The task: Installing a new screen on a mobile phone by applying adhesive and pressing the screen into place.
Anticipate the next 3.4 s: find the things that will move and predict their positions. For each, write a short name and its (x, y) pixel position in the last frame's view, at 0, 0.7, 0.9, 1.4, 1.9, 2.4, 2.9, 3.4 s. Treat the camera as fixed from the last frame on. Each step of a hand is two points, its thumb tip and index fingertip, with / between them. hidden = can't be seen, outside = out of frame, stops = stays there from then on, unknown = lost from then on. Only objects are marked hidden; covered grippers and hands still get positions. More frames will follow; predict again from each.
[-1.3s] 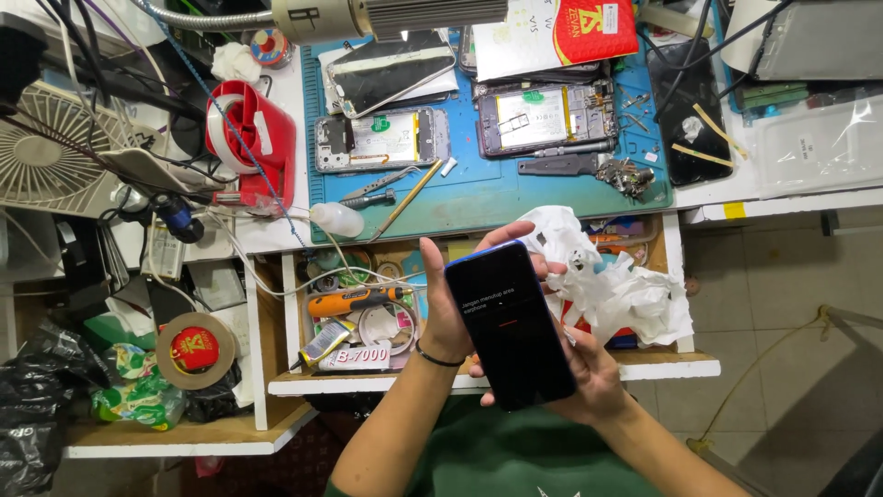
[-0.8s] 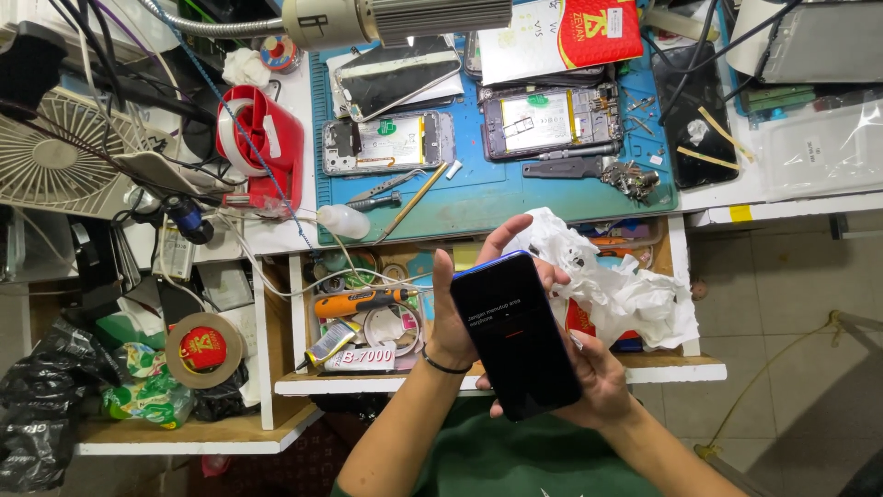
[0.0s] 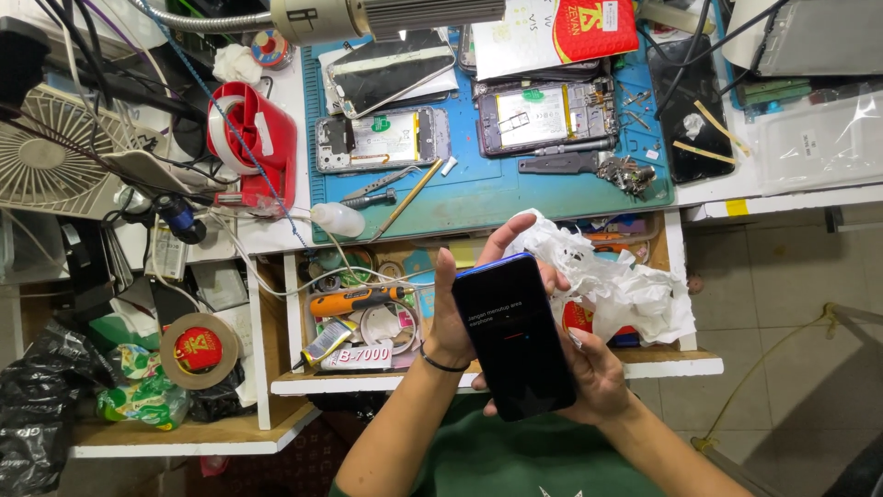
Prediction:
blue-edged smartphone with black screen: (513, 337) (518, 335) (519, 332) (529, 331) (538, 329) (532, 302) (539, 274) (568, 277)
crumpled white tissue: (560, 251) (560, 251) (560, 251) (556, 245) (528, 237) (508, 249) (489, 260) (503, 283)
left hand: (441, 256)/(535, 218) (448, 249)/(544, 213) (437, 251)/(544, 211) (420, 247)/(527, 210) (481, 270)/(499, 239) (488, 299)/(496, 263) (494, 313)/(489, 318) (454, 307)/(462, 279)
right hand: (578, 328)/(509, 309) (583, 326)/(506, 313) (587, 324)/(505, 315) (593, 322)/(514, 318) (605, 320)/(521, 314) (596, 298)/(520, 290) (598, 272)/(527, 265) (633, 285)/(584, 253)

